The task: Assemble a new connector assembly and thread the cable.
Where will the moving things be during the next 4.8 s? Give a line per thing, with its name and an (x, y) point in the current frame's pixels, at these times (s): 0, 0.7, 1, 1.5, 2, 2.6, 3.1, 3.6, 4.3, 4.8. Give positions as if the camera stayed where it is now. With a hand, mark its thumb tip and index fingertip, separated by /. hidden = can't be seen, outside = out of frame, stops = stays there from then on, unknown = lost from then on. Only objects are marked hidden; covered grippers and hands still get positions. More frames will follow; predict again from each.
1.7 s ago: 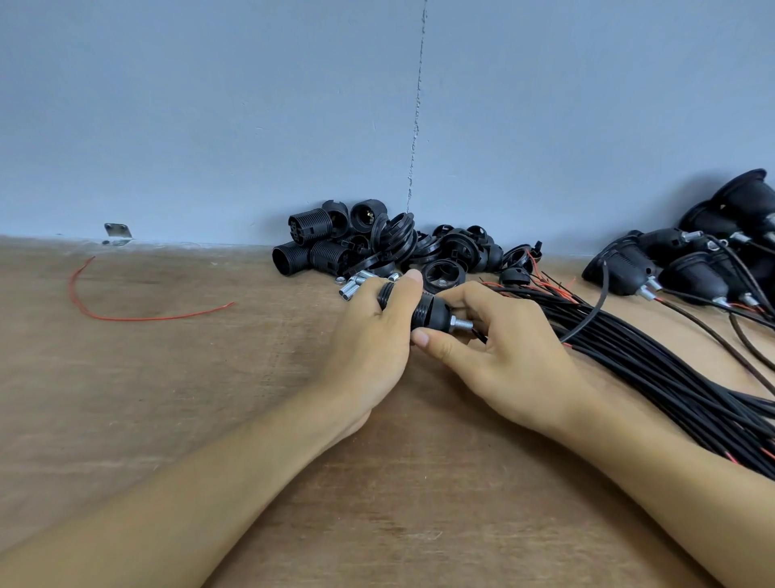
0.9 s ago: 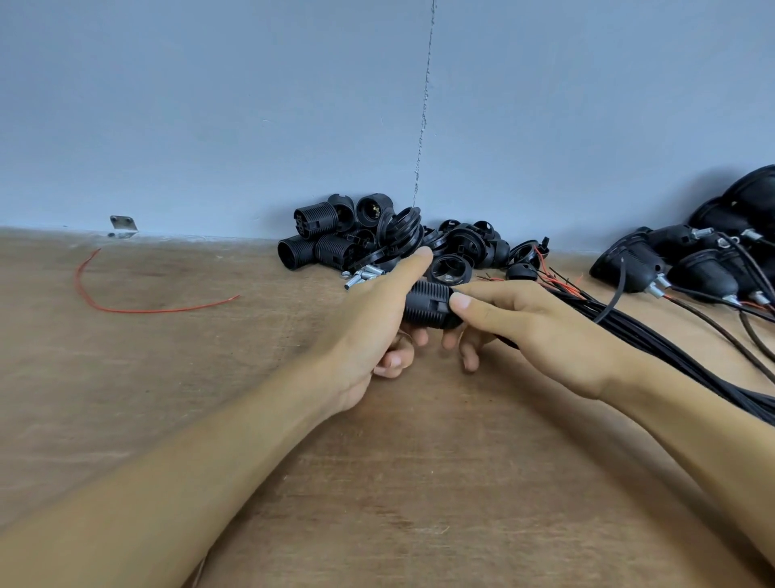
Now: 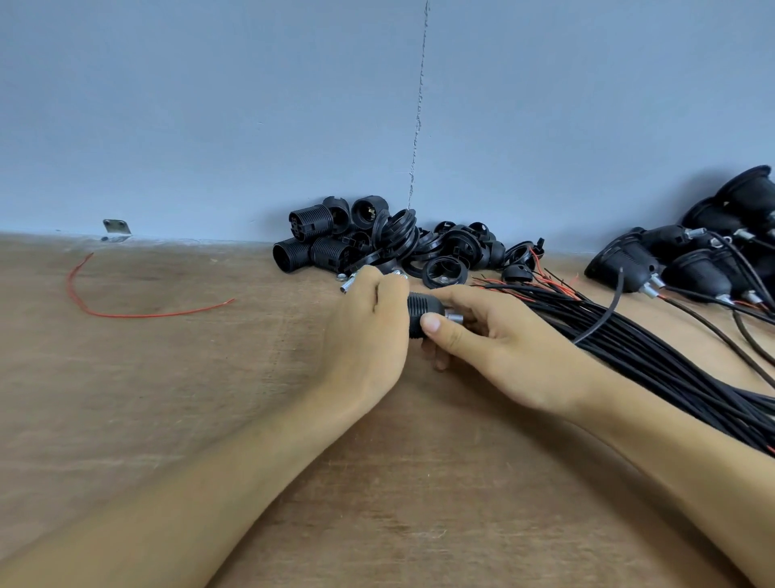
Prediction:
black threaded lamp socket with cable: (421, 315) (449, 301) (456, 312) (453, 316) (453, 316) (445, 298) (448, 302) (461, 275) (467, 271) (470, 268)
black plastic shade ring: (444, 272) (444, 272) (438, 273) (432, 247) (431, 277) (411, 284) (414, 298) (437, 262) (442, 261) (446, 259)
left hand: (391, 278)/(393, 307) (434, 326)/(428, 282) (429, 321)/(423, 318) (403, 271)/(411, 257) (437, 290)/(450, 284) (431, 292)/(412, 308) (413, 283)/(411, 280) (416, 296)/(441, 250) (404, 244)/(416, 255) (394, 241)/(418, 248)
right hand: (424, 319)/(406, 311) (469, 274)/(456, 282) (455, 263)/(458, 292) (446, 248)/(432, 267) (438, 295)/(412, 295) (438, 321)/(433, 269) (441, 329)/(437, 269) (470, 277)/(464, 265) (469, 277)/(474, 255) (468, 280)/(476, 258)

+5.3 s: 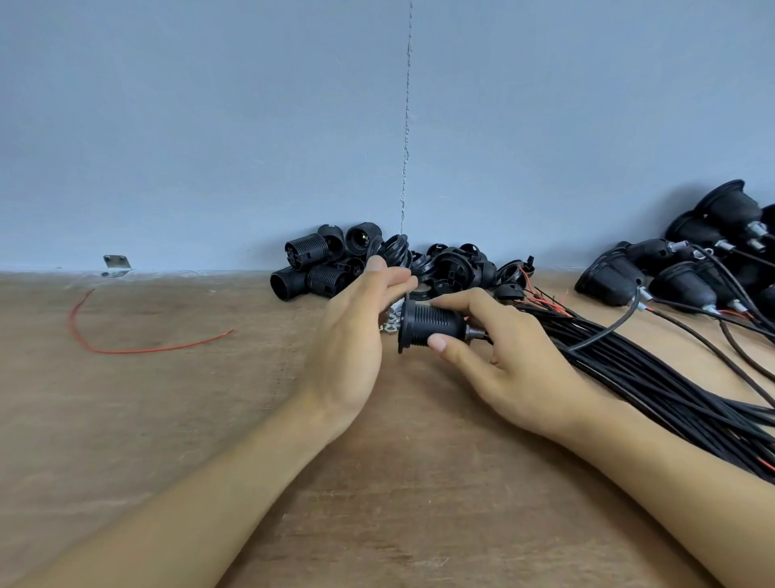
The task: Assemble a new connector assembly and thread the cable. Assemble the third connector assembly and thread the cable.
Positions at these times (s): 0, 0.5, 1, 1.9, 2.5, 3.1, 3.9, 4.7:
black threaded lamp socket with cable: (434, 324) (463, 289) (442, 317) (459, 242) (553, 172) (568, 226) (582, 281) (582, 281)
black plastic shade ring: (406, 324) (438, 284) (417, 314) (425, 239) (527, 183) (558, 279) stops
left hand: (380, 261)/(417, 268) (393, 273)/(421, 272) (371, 259)/(396, 255) (470, 354)/(481, 361) (476, 363)/(483, 367) (475, 365)/(478, 373) (371, 311)/(376, 301) (365, 320)/(370, 306)
right hand: (435, 334)/(434, 303) (463, 302)/(469, 276) (440, 333)/(440, 297) (455, 256)/(472, 220) (548, 152)/(577, 157) (576, 259)/(582, 248) (376, 267)/(378, 244) (434, 243)/(421, 232)

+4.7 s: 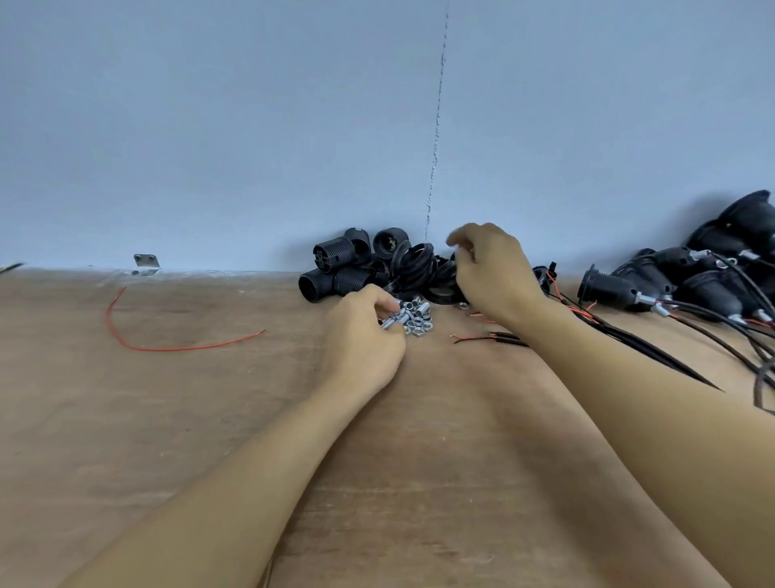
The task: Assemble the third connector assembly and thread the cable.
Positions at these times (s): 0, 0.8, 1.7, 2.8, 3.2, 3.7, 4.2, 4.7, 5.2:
black socket end cap: hidden (440, 291) (418, 355) stops
left hand: (394, 323)/(400, 309) (413, 322)/(406, 284) (452, 337)/(434, 323) (395, 329)/(406, 316) stops
right hand: (462, 248)/(448, 236) (439, 285)/(445, 305) (458, 314)/(451, 312) (424, 304)/(415, 298) (423, 307)/(406, 304) (411, 309)/(412, 310) (420, 304)/(417, 306) (413, 306)/(400, 309) (414, 306)/(403, 308)

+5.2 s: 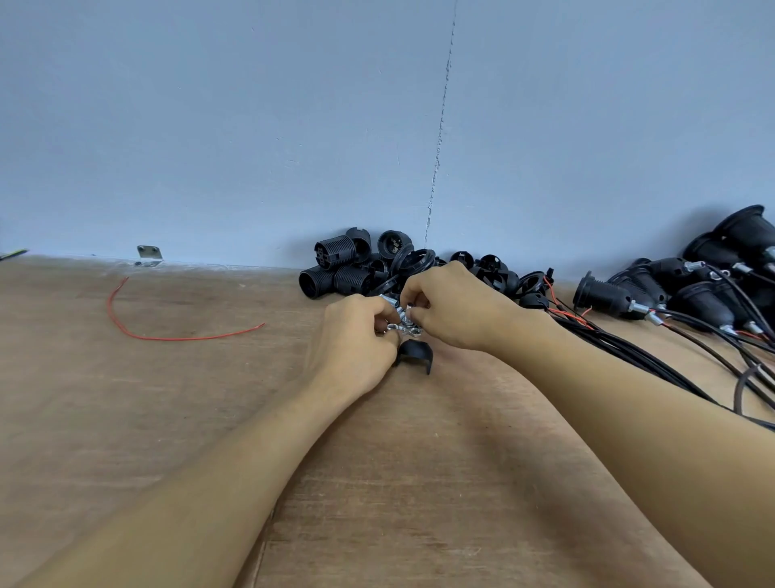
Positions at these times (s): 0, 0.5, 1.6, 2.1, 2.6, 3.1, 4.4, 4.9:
short silver threaded tube: hidden (408, 314) (411, 301) (442, 300) (432, 308) (429, 309) (429, 305) (431, 302)
small silver nut: hidden hidden (398, 305) (428, 301) (422, 305) (423, 305) (418, 302) (420, 299)
left hand: (395, 329)/(403, 320) (394, 328)/(403, 319) (394, 297)/(405, 313) (424, 302)/(432, 299) (420, 310)/(423, 303) (424, 312)/(424, 298) (408, 303)/(418, 304) (411, 301)/(420, 302)
right hand: (412, 306)/(401, 308) (409, 312)/(404, 307) (408, 306)/(409, 301) (431, 304)/(438, 299) (438, 315)/(430, 302) (440, 306)/(433, 314) (437, 314)/(432, 308) (438, 310)/(433, 302)

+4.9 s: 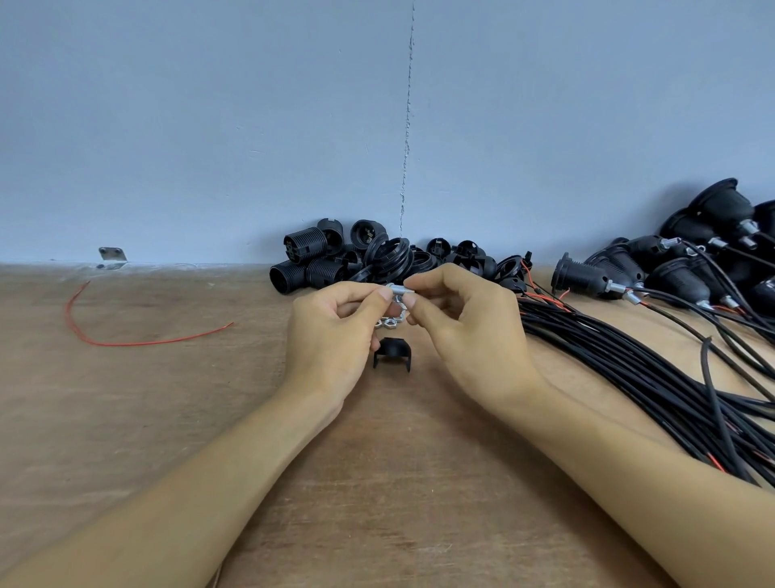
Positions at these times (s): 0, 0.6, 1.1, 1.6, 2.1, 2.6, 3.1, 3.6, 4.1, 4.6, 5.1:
left hand: (381, 291)/(391, 292) (385, 291)/(396, 293) (386, 291)/(395, 292) (385, 287)/(394, 278) (388, 280)/(400, 287) (395, 290)/(397, 273) (389, 284)/(390, 273) (390, 277)/(403, 279) (391, 278)/(401, 278) (392, 278)/(399, 281) (395, 290)/(400, 281)
right hand: (409, 299)/(403, 291) (409, 295)/(408, 293) (409, 295)/(408, 289) (409, 296)/(407, 288) (411, 295)/(403, 290) (416, 283)/(409, 294) (405, 293)/(400, 294) (408, 292)/(405, 283) (407, 288)/(405, 289) (407, 290)/(405, 286) (415, 285)/(412, 283)

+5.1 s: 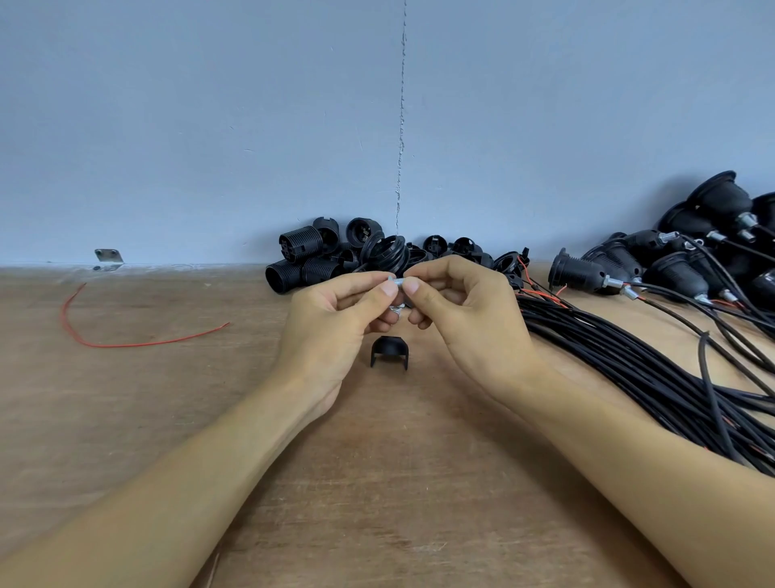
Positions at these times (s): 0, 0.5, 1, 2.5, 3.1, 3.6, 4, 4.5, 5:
short silver threaded tube: (400, 281) (401, 282) (400, 286) (414, 290) (404, 290) (415, 297) (405, 295) stops
small silver nut: (395, 281) (395, 281) (396, 286) (400, 289) (397, 290) (404, 296) (398, 294) stops
left hand: (390, 288)/(395, 278) (390, 287)/(401, 280) (387, 282)/(408, 291) (397, 296)/(407, 272) (397, 298)/(406, 274) (402, 301)/(413, 282) (397, 301)/(404, 282) stops
right hand: (410, 283)/(407, 281) (410, 284)/(405, 282) (408, 283)/(404, 288) (426, 252)/(415, 308) (416, 261)/(413, 307) (417, 264)/(410, 306) (415, 279)/(417, 303) (412, 273)/(408, 311) (408, 277)/(408, 306)

